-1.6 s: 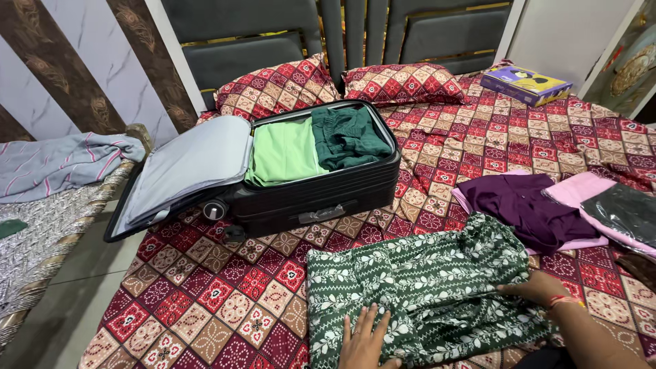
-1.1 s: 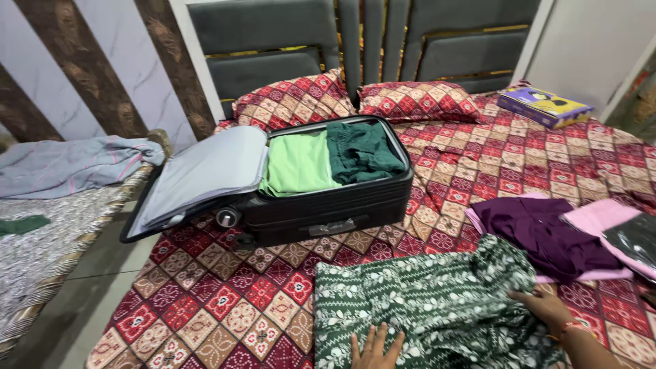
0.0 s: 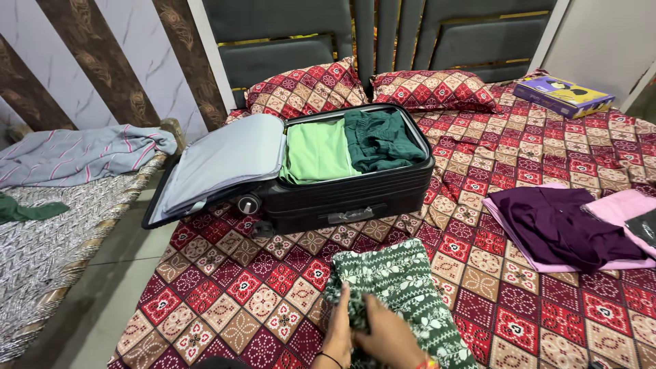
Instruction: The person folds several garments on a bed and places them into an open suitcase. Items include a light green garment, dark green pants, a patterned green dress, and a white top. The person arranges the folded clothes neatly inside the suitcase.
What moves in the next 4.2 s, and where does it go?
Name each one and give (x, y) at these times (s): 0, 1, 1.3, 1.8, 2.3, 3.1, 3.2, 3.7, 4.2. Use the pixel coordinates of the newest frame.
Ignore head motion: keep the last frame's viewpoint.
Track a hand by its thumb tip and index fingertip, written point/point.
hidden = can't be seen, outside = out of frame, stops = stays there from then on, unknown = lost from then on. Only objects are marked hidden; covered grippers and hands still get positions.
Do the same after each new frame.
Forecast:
green patterned dress: (395, 302) (383, 298) (381, 292) (387, 224) (335, 131) (328, 137) (328, 141) (318, 143) (312, 146)
left hand: (345, 288)/(363, 305) (353, 314)/(337, 315) (355, 309)/(341, 302) (359, 228)/(349, 212) (310, 136)/(300, 126) (326, 129)/(309, 100) (332, 133)/(321, 108) (326, 150)/(310, 134) (320, 159)/(307, 140)
right hand: (360, 334)/(367, 294) (417, 308)/(428, 283) (420, 316)/(408, 285) (430, 237)/(420, 210) (366, 136)/(362, 114) (344, 134)/(351, 115) (337, 139)/(342, 115) (327, 157)/(327, 134) (317, 159)/(323, 139)

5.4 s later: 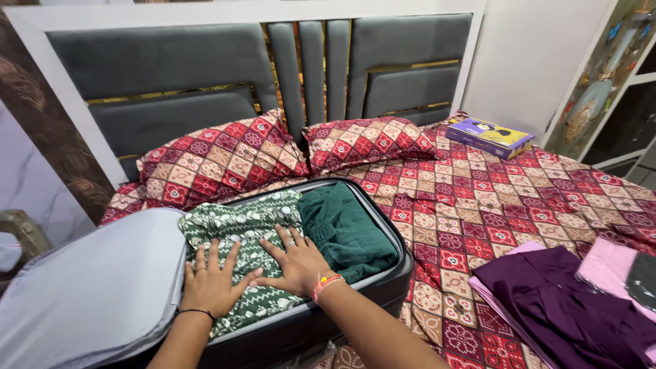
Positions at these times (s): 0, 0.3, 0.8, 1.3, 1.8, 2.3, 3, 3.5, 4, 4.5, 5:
green patterned dress: (246, 256) (242, 258) (241, 256) (252, 294) stops
left hand: (259, 276)/(237, 243) (259, 276)/(237, 244) (262, 275)/(240, 248) outside/(259, 358) outside outside outside outside outside outside outside
right hand: (254, 286)/(261, 240) (253, 286)/(262, 241) (256, 285)/(264, 245) outside/(372, 360) outside outside unknown

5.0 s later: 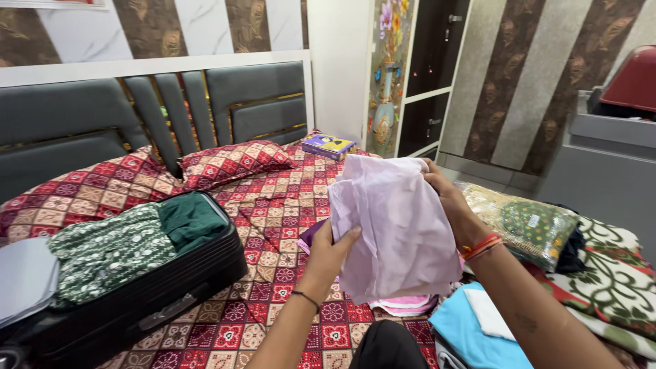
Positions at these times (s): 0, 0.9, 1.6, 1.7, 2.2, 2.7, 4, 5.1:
white sleeveless top: (395, 231) (238, 266) (160, 306) (150, 295) (214, 249) (189, 234) (208, 333) (252, 354)
left hand: (359, 230)/(357, 221) (185, 195)/(196, 194) (143, 148)/(154, 151) (118, 144)/(131, 148) (60, 299)/(46, 278) outside outside outside/(151, 358)
right hand: (420, 180)/(409, 168) (322, 169)/(317, 176) (219, 269)/(213, 233) (247, 251)/(242, 243) (300, 102)/(291, 105) (301, 154)/(309, 122) (327, 139)/(319, 144) (313, 295)/(314, 285)

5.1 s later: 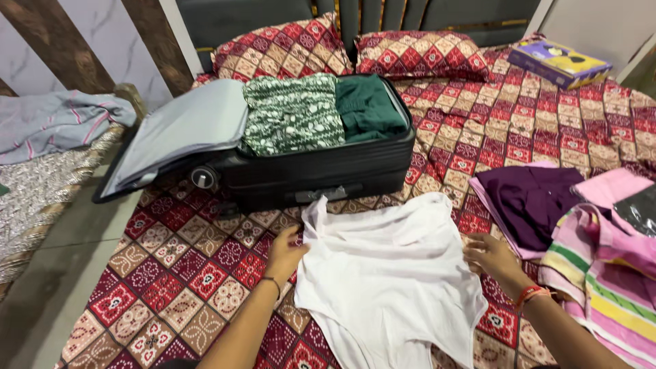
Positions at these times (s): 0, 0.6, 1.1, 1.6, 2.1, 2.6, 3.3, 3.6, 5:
white sleeveless top: (387, 277) (386, 291) (384, 287) (387, 286) (392, 275) (396, 216) (433, 291) (397, 296) (415, 302)
left hand: (307, 246)/(295, 228) (302, 311)/(299, 282) (307, 303)/(304, 299) (293, 293)/(288, 290) (264, 246)/(266, 240) (204, 161)/(222, 136) (96, 153)/(96, 116) (255, 204)/(252, 180) (408, 184)/(434, 170)
right hand: (467, 250)/(469, 238) (481, 294)/(475, 286) (467, 301)/(463, 285) (482, 286)/(481, 279) (518, 251)/(507, 230) (650, 131)/(619, 119) outside (554, 198)/(544, 178) (462, 267)/(459, 221)

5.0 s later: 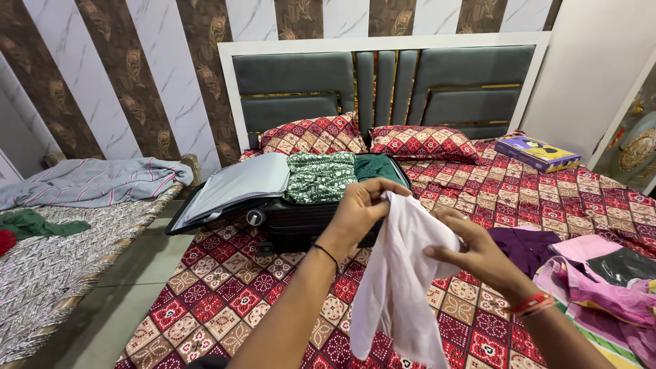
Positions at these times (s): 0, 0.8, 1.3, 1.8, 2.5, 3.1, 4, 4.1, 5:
white sleeveless top: (402, 272) (404, 273) (385, 301) (381, 283) (391, 292) (373, 305) (379, 335) (376, 337) (383, 351)
left hand: (395, 202)/(407, 194) (339, 217)/(343, 203) (329, 224)/(335, 218) (329, 227)/(332, 220) (335, 225)/(337, 218) (335, 275)/(337, 268) (380, 342)/(367, 316) (380, 352)/(362, 320) (348, 342)/(334, 344)
right hand: (428, 252)/(428, 230) (455, 242)/(444, 240) (445, 273)/(437, 263) (447, 268)/(430, 260) (431, 235)/(430, 234) (417, 287)/(414, 283) (390, 345)/(388, 320) (391, 348)/(390, 324) (412, 345)/(427, 337)

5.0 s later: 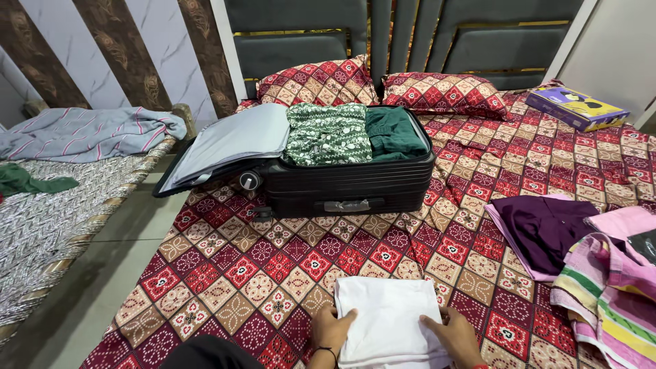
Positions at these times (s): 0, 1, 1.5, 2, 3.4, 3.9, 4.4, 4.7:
white sleeveless top: (390, 321) (385, 169) (385, 145) (381, 154) (354, 138) stops
left hand: (353, 315)/(339, 316) (348, 159)/(336, 138) (349, 131)/(348, 104) (352, 147)/(346, 133) (531, 231)/(529, 222) outside outside outside
right hand: (423, 320)/(438, 311) (413, 152)/(408, 148) (410, 125)/(411, 122) (404, 150)/(415, 134) unknown

